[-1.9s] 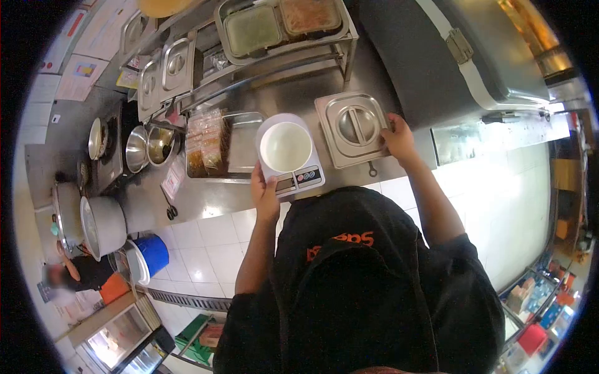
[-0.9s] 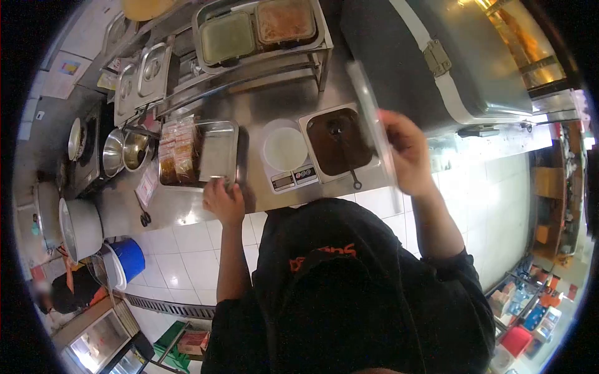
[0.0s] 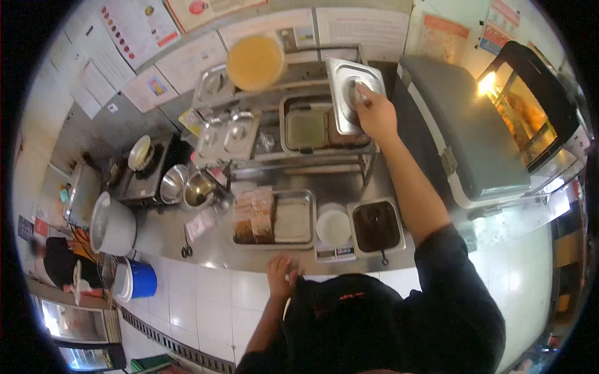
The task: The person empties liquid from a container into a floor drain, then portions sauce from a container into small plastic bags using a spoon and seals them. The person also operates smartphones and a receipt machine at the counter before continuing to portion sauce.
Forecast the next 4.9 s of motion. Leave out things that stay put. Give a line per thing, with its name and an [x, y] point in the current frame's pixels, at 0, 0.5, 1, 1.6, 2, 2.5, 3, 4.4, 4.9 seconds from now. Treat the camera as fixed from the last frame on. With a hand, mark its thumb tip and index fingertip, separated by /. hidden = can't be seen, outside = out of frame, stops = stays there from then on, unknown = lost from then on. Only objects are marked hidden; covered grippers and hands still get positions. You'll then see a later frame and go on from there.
steel pan lid: [356, 95] [340, 62] [301, 76] [264, 89] [264, 89] [264, 89] hidden hidden hidden
pack of small zip bags: [200, 223] [200, 223] [200, 223] [204, 219] [198, 234] [192, 239] [198, 245] [198, 241] [178, 241]
small bunch of clear zip bags: hidden hidden hidden hidden hidden hidden hidden [223, 247] [209, 256]
left hand: [295, 270]/[289, 259] [258, 320]/[253, 319] [233, 290]/[227, 287] [202, 230]/[193, 212] [202, 244]/[188, 221] [198, 243]/[180, 226] [203, 246]/[188, 232] [201, 242]/[188, 227] [172, 234]/[162, 227]
right hand: [357, 104]/[360, 89] [337, 64]/[341, 65] [299, 68]/[298, 55] [252, 232]/[250, 222] [196, 233]/[195, 225] [187, 240]/[186, 230] [189, 248]/[188, 238] [191, 244]/[194, 236] [176, 243]/[170, 234]

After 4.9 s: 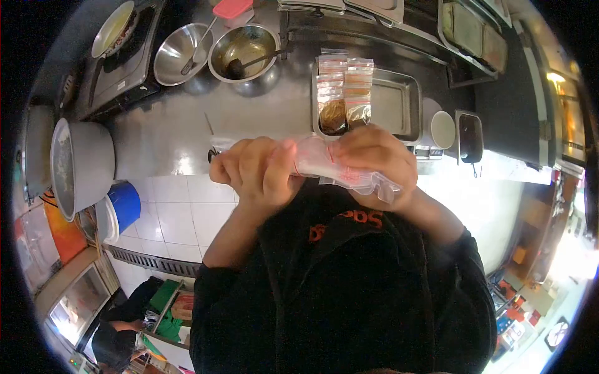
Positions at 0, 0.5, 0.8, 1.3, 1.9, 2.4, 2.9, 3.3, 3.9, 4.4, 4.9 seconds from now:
pack of small zip bags: [285, 157] [289, 153] [286, 136] [246, 125] [246, 132] [248, 140] stops
small bunch of clear zip bags: [351, 174] [345, 177] [375, 137] [371, 150] [375, 137] [383, 140] [387, 133] stops
single clear zip bag: hidden hidden hidden hidden hidden hidden [421, 134] [460, 154] [475, 173] [481, 183] [480, 185]
left hand: [296, 149]/[291, 139] [307, 153]/[306, 144] [295, 143]/[287, 124] [259, 132]/[244, 100] [291, 136]/[284, 111] [301, 110]/[291, 99] [373, 133]/[363, 104] [446, 163]/[443, 150] [474, 183]/[472, 183] [477, 190]/[474, 192] [479, 178]/[482, 174]
right hand: [337, 173]/[340, 157] [338, 180]/[345, 162] [388, 141]/[395, 129] [390, 144]/[388, 136] [401, 135]/[406, 128] [414, 142]/[418, 138] [431, 139]/[432, 131] [469, 164]/[467, 152] [494, 187]/[504, 175] [485, 192]/[484, 188] [477, 196]/[481, 192]

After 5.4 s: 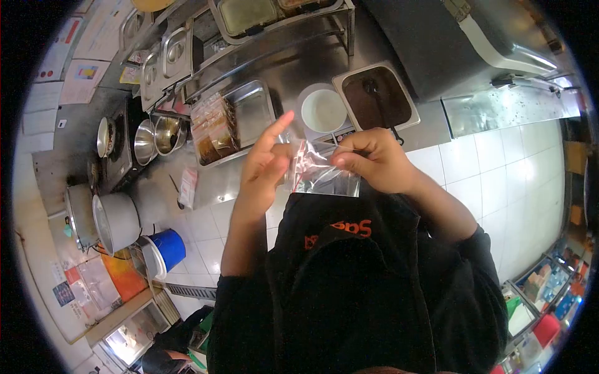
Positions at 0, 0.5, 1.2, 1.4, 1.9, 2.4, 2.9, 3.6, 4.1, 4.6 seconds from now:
single clear zip bag: [320, 168] [331, 191] [330, 167] [325, 149] [326, 141] [346, 145] [335, 151] [321, 143] [334, 131] [336, 129]
small black ladle: [383, 110] [383, 110] [383, 110] [379, 105] [409, 112] [385, 97] [385, 92] [391, 102] [399, 121] [393, 127]
left hand: [290, 168]/[290, 114] [324, 242]/[300, 138] [328, 178]/[314, 169] [319, 159]/[309, 152] [316, 154]/[317, 147] [338, 160]/[329, 157] [334, 165]/[326, 160] [331, 158]/[316, 119] [337, 144]/[326, 111] [341, 141]/[335, 112]
right hand: [336, 163]/[336, 165] [339, 169]/[335, 178] [369, 141]/[372, 127] [390, 128]/[392, 123] [427, 125]/[422, 115] [393, 100]/[393, 101] [392, 101]/[392, 100] [399, 124]/[398, 114] [410, 145]/[407, 132] [405, 128]/[407, 126]

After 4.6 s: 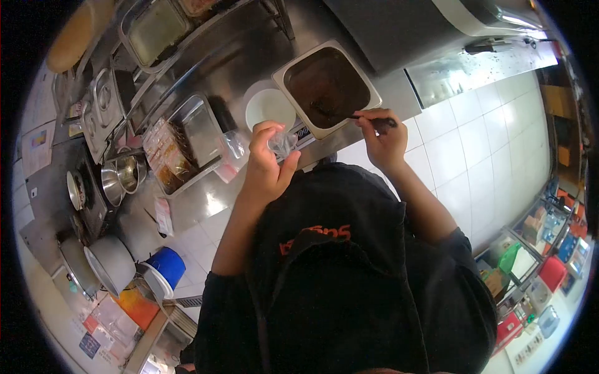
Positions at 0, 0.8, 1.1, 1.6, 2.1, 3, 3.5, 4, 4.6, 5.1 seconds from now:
single clear zip bag: [282, 143] [294, 120] [312, 101] [316, 100] [278, 118] [279, 118] [291, 105] [279, 107] [266, 160] [229, 181]
small black ladle: [351, 116] [374, 98] [389, 97] [369, 134] [375, 100] [370, 90] [358, 112] [383, 78] [391, 88] [391, 88]
left hand: [292, 152]/[275, 126] [305, 126]/[283, 98] [327, 107]/[296, 68] [335, 109]/[313, 74] [301, 124]/[265, 95] [291, 123]/[263, 96] [307, 111]/[266, 70] [296, 116]/[261, 83] [264, 163]/[251, 93] [233, 179]/[242, 162]
right hand: [365, 117]/[367, 114] [407, 104]/[411, 101] [435, 119]/[445, 115] [417, 174]/[419, 181] [386, 108]/[391, 105] [400, 100]/[404, 97] [407, 152]/[418, 158] [413, 94]/[417, 86] [295, 149]/[282, 144] [252, 144]/[234, 110]

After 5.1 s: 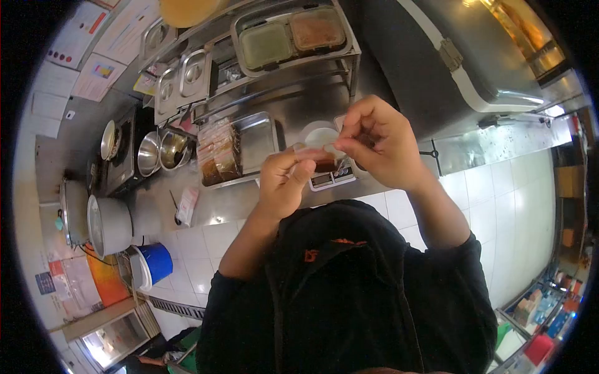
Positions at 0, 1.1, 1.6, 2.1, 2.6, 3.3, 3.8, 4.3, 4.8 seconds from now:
single clear zip bag: [321, 159] [219, 176] [228, 125] [229, 126] hidden hidden hidden hidden hidden
left hand: [316, 164]/[323, 158] [226, 180]/[225, 177] [179, 191]/[179, 188] [233, 196]/[234, 191] [362, 249]/[357, 241] [497, 234]/[493, 226] [521, 232]/[518, 225] [538, 224]/[535, 219] [565, 221]/[564, 217]
right hand: [342, 144]/[343, 119] [235, 174]/[229, 164] [235, 121]/[236, 113] [263, 155]/[259, 141] [448, 324]/[452, 323] [444, 332]/[441, 333] [497, 303]/[494, 305] [539, 276]/[538, 277] [543, 282]/[542, 282]

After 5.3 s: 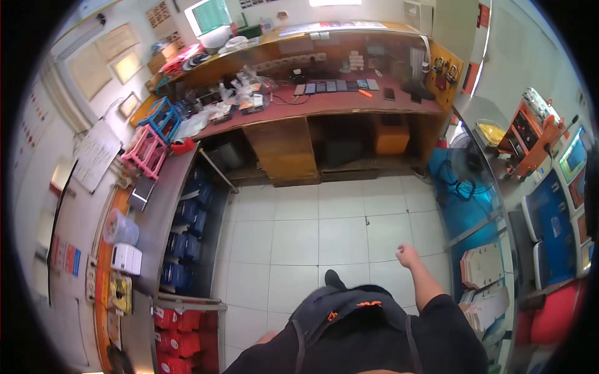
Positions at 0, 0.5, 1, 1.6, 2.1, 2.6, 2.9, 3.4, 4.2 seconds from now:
left hand: [286, 327]/[282, 329] [302, 178]/[299, 179] [298, 107]/[297, 107] [300, 73]/[298, 67] [300, 72]/[299, 71] [297, 73]/[298, 71] [297, 71]/[297, 69] stops
right hand: [395, 256]/[399, 251] [409, 235]/[412, 237] [350, 100]/[350, 99] [343, 99]/[345, 98] stops

